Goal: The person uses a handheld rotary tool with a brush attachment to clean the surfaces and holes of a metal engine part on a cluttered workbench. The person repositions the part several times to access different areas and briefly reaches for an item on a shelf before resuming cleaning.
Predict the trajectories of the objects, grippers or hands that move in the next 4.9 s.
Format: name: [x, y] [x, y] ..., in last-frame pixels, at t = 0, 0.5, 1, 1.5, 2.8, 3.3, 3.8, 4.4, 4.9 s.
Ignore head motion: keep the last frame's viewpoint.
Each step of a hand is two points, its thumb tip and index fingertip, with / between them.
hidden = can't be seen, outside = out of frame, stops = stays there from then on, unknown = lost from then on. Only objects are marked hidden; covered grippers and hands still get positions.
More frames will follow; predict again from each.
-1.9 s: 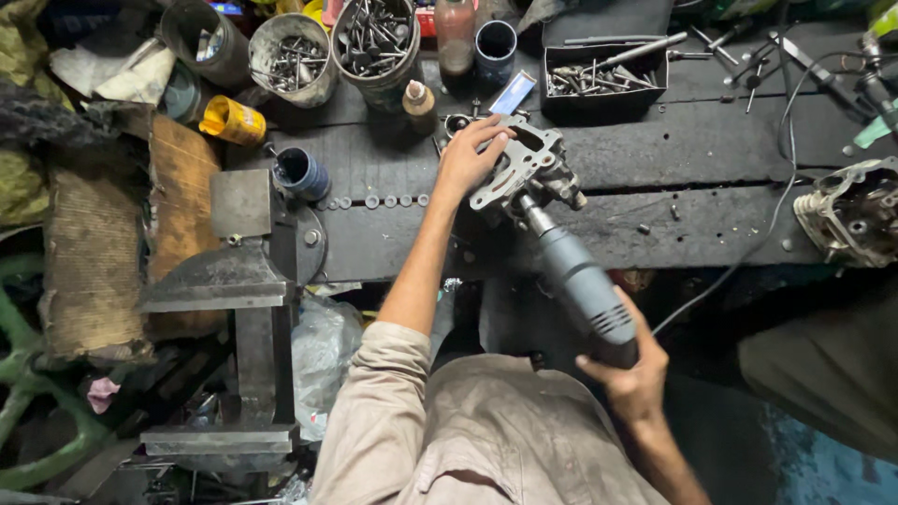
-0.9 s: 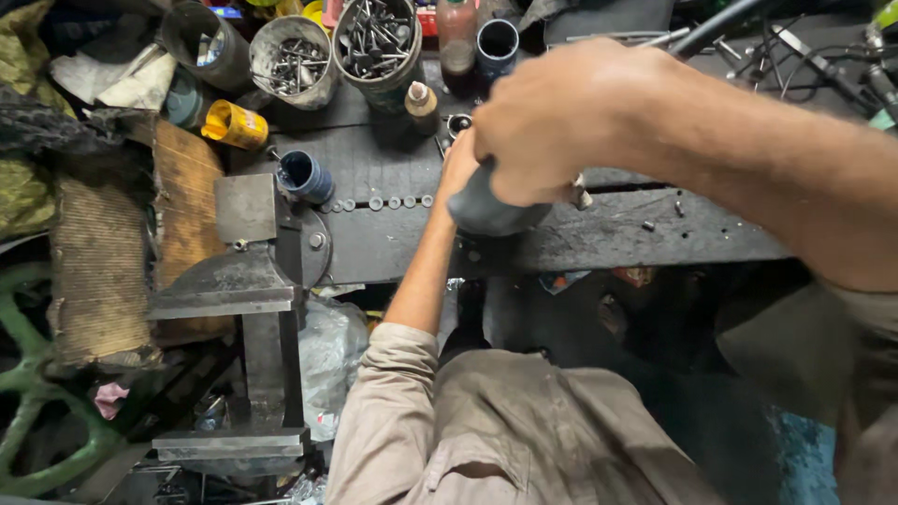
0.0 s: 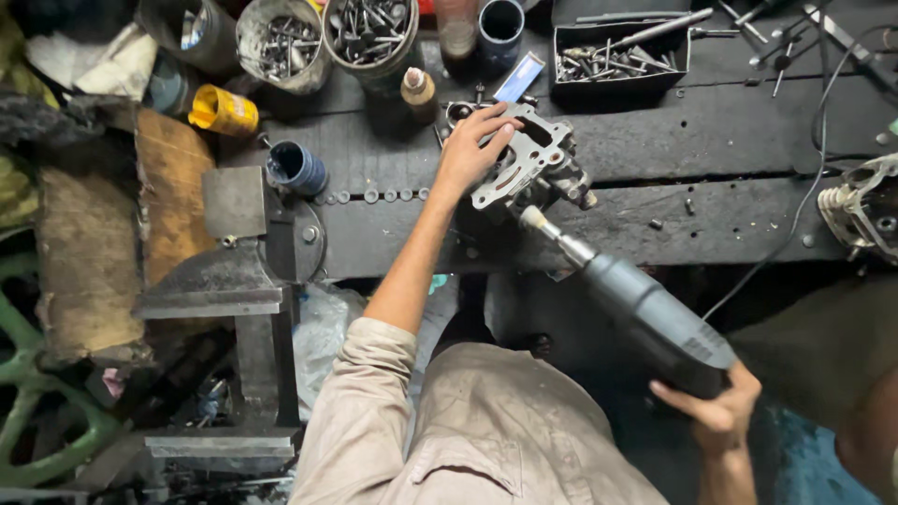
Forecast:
grey electric drill with brush: [651, 317] [612, 309] [613, 304] [642, 277] [639, 279] [608, 312] [735, 349] [788, 359] [718, 350]
silver engine cylinder head: [522, 157] [524, 157] [523, 153] [523, 149] [516, 154] [518, 153] [524, 141] [576, 182] [543, 192]
left hand: [510, 131]/[515, 122] [512, 130]/[517, 121] [512, 128]/[517, 121] [510, 123]/[517, 117] [504, 122]/[509, 117] [503, 120]/[507, 113] [509, 119]/[497, 89] [540, 184]/[531, 144] [487, 206]/[474, 181]
right hand: [659, 389]/[684, 337] [659, 361]/[662, 310] [654, 376]/[657, 297] [664, 361]/[682, 285] [650, 348]/[684, 284] [614, 386]/[638, 336] [726, 438]/[723, 382] [751, 435]/[781, 394] [703, 435]/[707, 402]

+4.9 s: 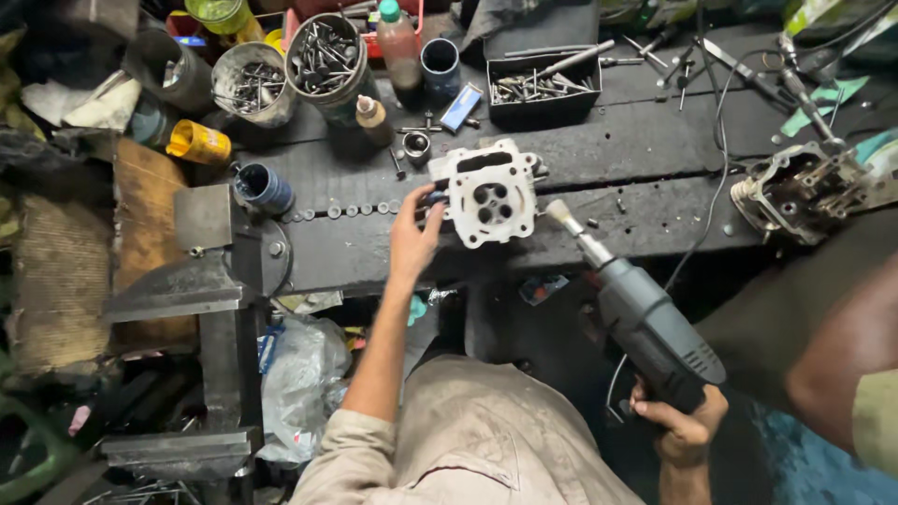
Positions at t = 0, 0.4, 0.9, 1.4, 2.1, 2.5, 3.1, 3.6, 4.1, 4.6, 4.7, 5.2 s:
grey electric drill with brush: [652, 327] [600, 263] [527, 89] [422, 240] [655, 285] [598, 231] [499, 149] [560, 249] [598, 237] [477, 64] [430, 72] [467, 255]
left hand: [442, 210]/[431, 190] [470, 251]/[441, 220] [466, 251]/[439, 224] [455, 248]/[438, 225] [405, 224]/[403, 213] [447, 164]/[450, 159] [454, 165]/[451, 146] [453, 167]/[449, 148] [447, 159]/[447, 144] [443, 157]/[443, 142] [441, 161]/[442, 146] [438, 170]/[438, 155]
right hand: [646, 408]/[648, 377] [636, 342]/[635, 292] [598, 82]/[575, 76] [453, 245]/[450, 222] [650, 352]/[653, 328] [645, 295]/[638, 248] [561, 150]/[517, 117] [593, 317]/[601, 247] [634, 309]/[635, 256] [540, 61]/[521, 62] [467, 58]/[457, 57] [514, 305]/[486, 243]

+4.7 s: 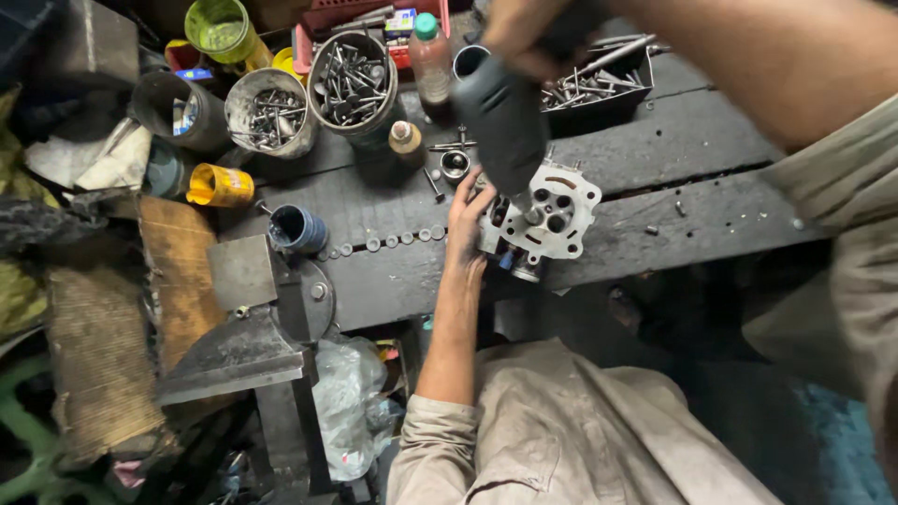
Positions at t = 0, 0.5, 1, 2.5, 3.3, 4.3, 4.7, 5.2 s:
grey electric drill with brush: [502, 119] [568, 323] [731, 302] [653, 261] [711, 294] [669, 126] [614, 254] [712, 296]
silver engine cylinder head: [542, 215] [537, 221] [518, 217] [550, 211] [560, 212] [557, 202] [555, 200] [536, 204]
left hand: [489, 190]/[484, 169] [487, 200]/[481, 179] [482, 240]/[458, 230] [525, 200]/[522, 186] [525, 204]/[518, 188] [526, 204]/[515, 197] [521, 206]/[506, 197] [490, 202]/[472, 195]
right hand: [553, 105]/[530, 97] [634, 379]/[586, 307] [768, 392]/[774, 346] [724, 317]/[687, 229] [701, 361]/[726, 323] [758, 154]/[705, 120] [688, 303]/[644, 222] [725, 373]/[728, 337]

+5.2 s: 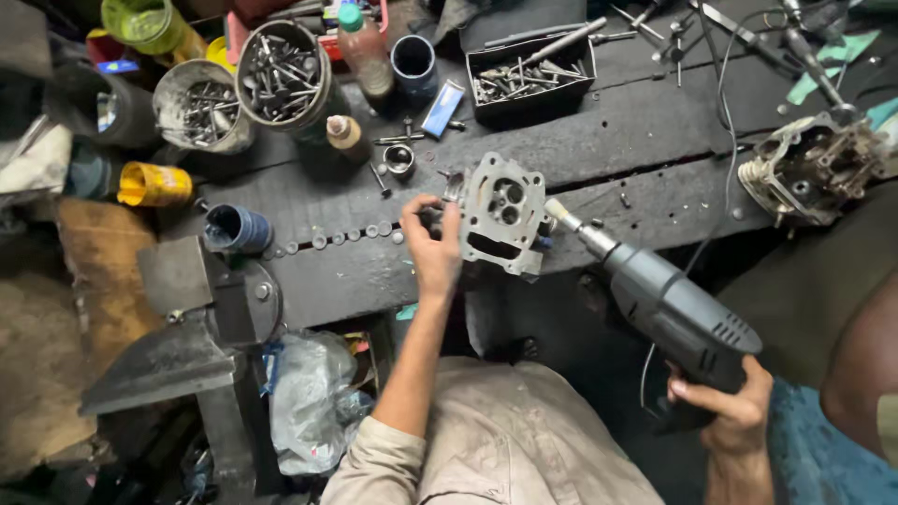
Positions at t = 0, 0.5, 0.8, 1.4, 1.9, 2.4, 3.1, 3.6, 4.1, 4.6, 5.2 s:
grey electric drill with brush: [673, 306] [609, 275] [557, 238] [624, 244] [623, 214] [672, 210] [601, 127] [420, 123] [570, 194] [620, 265] [629, 230]
silver engine cylinder head: [498, 213] [488, 222] [485, 223] [484, 222] [484, 218] [488, 222] [489, 224] [489, 222] [493, 220] [482, 207] [474, 228]
left hand: [453, 210]/[435, 202] [427, 237]/[420, 231] [431, 233]/[431, 227] [428, 226]/[428, 220] [428, 225]/[423, 219] [442, 230]/[418, 219] [447, 232]/[428, 233] [435, 228]/[417, 231] [437, 225]/[423, 225] [434, 232]/[424, 238] [462, 281]/[397, 205]
right hand: [684, 385]/[688, 347] [662, 343]/[638, 247] [651, 261]/[565, 191] [690, 322]/[662, 231] [664, 293]/[662, 235] [748, 278]/[707, 185] [671, 122]/[592, 96] [474, 78]/[442, 63] [644, 232]/[590, 150] [661, 347]/[670, 271] [674, 316]/[675, 263]

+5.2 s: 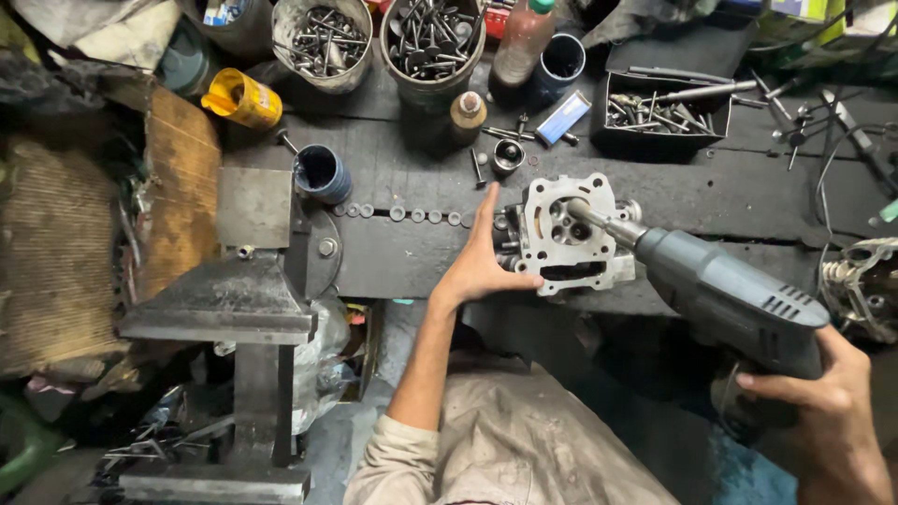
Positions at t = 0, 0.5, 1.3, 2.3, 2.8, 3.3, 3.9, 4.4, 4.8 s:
grey electric drill with brush: [724, 288] [750, 297] [704, 125] [720, 241] [703, 169] [579, 159] [674, 338] [697, 310] [729, 240]
silver engine cylinder head: [567, 234] [572, 234] [568, 231] [563, 228] [562, 225] [561, 236] [559, 219] [569, 216] [571, 224]
left hand: [536, 283]/[491, 184] [538, 286]/[496, 186] [540, 284]/[516, 193] [534, 294]/[506, 194] [532, 294]/[508, 197] [532, 292]/[505, 194] [530, 288]/[502, 192] [537, 286]/[497, 193] [545, 286]/[507, 201]
right hand: [748, 384]/[760, 334] [777, 388]/[796, 337] [805, 164]/[768, 125] [740, 358]/[743, 295] [793, 215]/[759, 181] [645, 152]/[612, 127] [697, 420]/[723, 344] [720, 403]/[728, 354] [817, 311]/[787, 248]

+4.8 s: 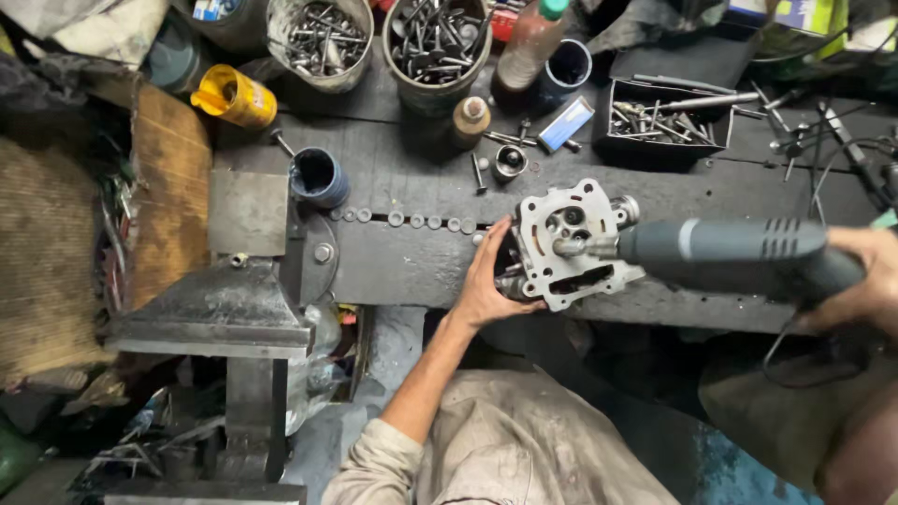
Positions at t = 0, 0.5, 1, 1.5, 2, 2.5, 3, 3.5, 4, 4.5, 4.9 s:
grey electric drill with brush: [723, 255] [636, 132] [628, 373] [742, 418] [668, 419] [618, 384] [652, 375] [605, 388] [693, 417] [669, 411] [652, 418]
silver engine cylinder head: [570, 244] [557, 247] [564, 230] [554, 230] [586, 266] [536, 208] [565, 230] [562, 220] [551, 228] [574, 240] [582, 219]
left hand: [544, 306]/[505, 221] [537, 302]/[498, 222] [533, 298]/[498, 217] [584, 313]/[507, 276] [625, 225]/[623, 198] [553, 157]/[548, 145] [586, 177]/[580, 166] [581, 168]/[574, 154] [528, 182]/[486, 178] [530, 259]/[495, 248] [599, 186]/[584, 164]
right hand: [810, 327]/[779, 264] [736, 120]/[686, 111] [698, 449]/[638, 323] [714, 482]/[738, 465] [659, 490]/[685, 449] [610, 456]/[651, 398] [686, 444]/[700, 371] [627, 445]/[641, 378] [677, 479]/[715, 445] [663, 478]/[693, 437] [637, 486]/[684, 440]

